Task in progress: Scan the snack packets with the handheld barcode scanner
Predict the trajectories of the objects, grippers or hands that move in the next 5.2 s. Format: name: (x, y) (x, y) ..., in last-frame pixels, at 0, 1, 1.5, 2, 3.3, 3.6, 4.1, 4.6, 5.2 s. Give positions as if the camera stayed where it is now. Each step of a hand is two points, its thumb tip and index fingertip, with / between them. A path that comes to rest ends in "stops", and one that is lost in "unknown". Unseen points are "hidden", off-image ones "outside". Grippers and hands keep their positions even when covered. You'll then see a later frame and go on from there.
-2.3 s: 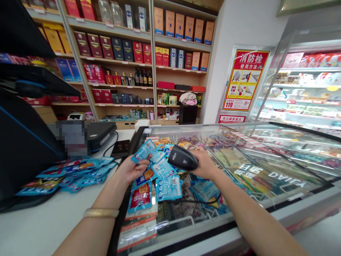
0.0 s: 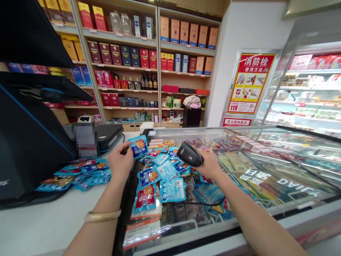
black handheld barcode scanner: (190, 155) (182, 171) (180, 174) (196, 149) (189, 156) (189, 155) (185, 164) (184, 163) (198, 149)
blue snack packet: (139, 147) (142, 164) (144, 164) (164, 169) (159, 183) stops
blue snack packet: hidden hidden hidden hidden hidden (134, 139) (144, 146) (146, 146) (175, 168)
left hand: (131, 150)/(131, 145) (145, 148)/(140, 152) (146, 150)/(141, 152) (165, 160)/(171, 160) (125, 161)/(122, 154) (137, 146)/(127, 135) (148, 153)/(144, 150) (150, 153)/(147, 150) (163, 156)/(159, 152)
right hand: (191, 164)/(191, 158) (186, 180)/(187, 177) (184, 184)/(185, 180) (196, 159)/(197, 157) (189, 165)/(189, 159) (189, 165)/(190, 159) (186, 173)/(188, 169) (184, 174)/(185, 169) (195, 159)/(196, 157)

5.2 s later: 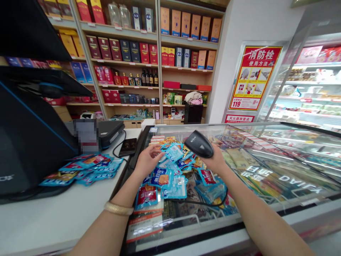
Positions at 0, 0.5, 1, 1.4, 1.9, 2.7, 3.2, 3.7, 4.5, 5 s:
black handheld barcode scanner: (199, 145) (195, 148) (191, 150) (190, 151) (188, 152) (195, 146) (194, 147) (192, 148) stops
blue snack packet: hidden hidden hidden (142, 134) (152, 133) (165, 142) (168, 153) stops
left hand: (164, 153)/(161, 148) (131, 159)/(123, 159) unknown
right hand: (197, 155)/(198, 153) (195, 157)/(195, 156) (190, 160)/(192, 157) (190, 161)/(193, 159) (190, 161)/(191, 159) (195, 156)/(196, 154) (194, 157)/(195, 154) (194, 158)/(192, 154) stops

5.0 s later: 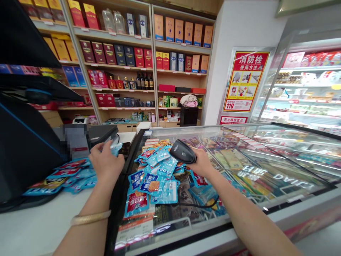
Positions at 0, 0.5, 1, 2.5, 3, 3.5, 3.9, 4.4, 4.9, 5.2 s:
black handheld barcode scanner: (183, 152) (183, 153) (182, 155) (186, 151) (186, 152) (184, 152) (184, 152) (182, 157) (179, 161) (179, 161)
blue snack packet: (115, 146) (125, 149) (144, 152) (157, 178) stops
left hand: (118, 153)/(112, 142) (123, 147)/(129, 145) (136, 158)/(141, 137) (125, 164)/(118, 155) unknown
right hand: (184, 162)/(185, 159) (183, 162)/(183, 158) (185, 164)/(185, 161) (187, 160)/(188, 158) (187, 160)/(188, 157) (186, 161)/(187, 158) (186, 161)/(186, 157) (184, 166)/(185, 164) (184, 169)/(183, 167) (184, 169)/(183, 167)

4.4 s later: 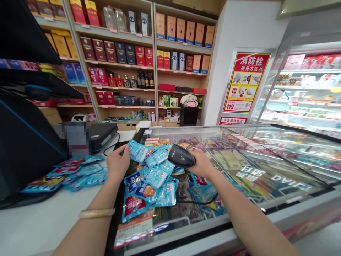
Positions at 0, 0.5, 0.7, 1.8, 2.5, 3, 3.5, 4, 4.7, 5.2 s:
black handheld barcode scanner: (182, 156) (179, 160) (179, 160) (182, 154) (181, 155) (183, 151) (185, 149) (180, 159) (179, 159) (181, 157)
blue snack packet: (138, 151) (144, 151) (145, 151) (148, 169) stops
blue snack packet: (96, 178) (96, 178) (96, 178) (103, 174) (106, 175) (128, 147) (149, 145) (148, 151) (149, 152) (139, 163)
left hand: (127, 147)/(129, 145) (135, 147)/(138, 145) (135, 147)/(138, 145) (106, 184)/(105, 178) (105, 180)/(104, 179) (115, 146)/(118, 145) (137, 143)/(139, 146) (146, 151)/(142, 139) (147, 151)/(144, 140) (129, 154)/(125, 145)
right hand: (184, 165)/(185, 163) (184, 168)/(183, 166) (183, 168)/(183, 166) (182, 163)/(183, 157) (184, 164)/(184, 160) (186, 160)/(185, 155) (189, 159)/(186, 153) (185, 167)/(184, 164) stops

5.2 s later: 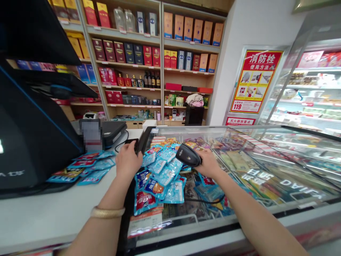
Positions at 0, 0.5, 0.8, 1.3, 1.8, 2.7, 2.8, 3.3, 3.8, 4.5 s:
blue snack packet: (104, 164) (104, 165) (104, 165) (137, 141) (154, 145) (162, 155) stops
left hand: (139, 151)/(135, 142) (96, 174)/(109, 169) (97, 168)/(102, 173) (128, 143)/(129, 143) (149, 148)/(147, 145) (156, 154)/(156, 147) (156, 155)/(156, 147) (117, 164)/(109, 153) (103, 167)/(90, 163) (94, 164)/(96, 163)

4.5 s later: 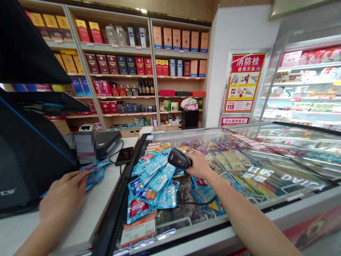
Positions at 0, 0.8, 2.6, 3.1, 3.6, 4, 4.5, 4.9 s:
gold snack packet: hidden (87, 168) (161, 156) (161, 164) stops
blue and red snack packet: hidden hidden (95, 187) (97, 184) (98, 174) (100, 165) (146, 154) (144, 158)
left hand: (87, 177)/(90, 176) (73, 170)/(74, 169) (154, 162)/(150, 152) (109, 183)/(102, 180) unknown

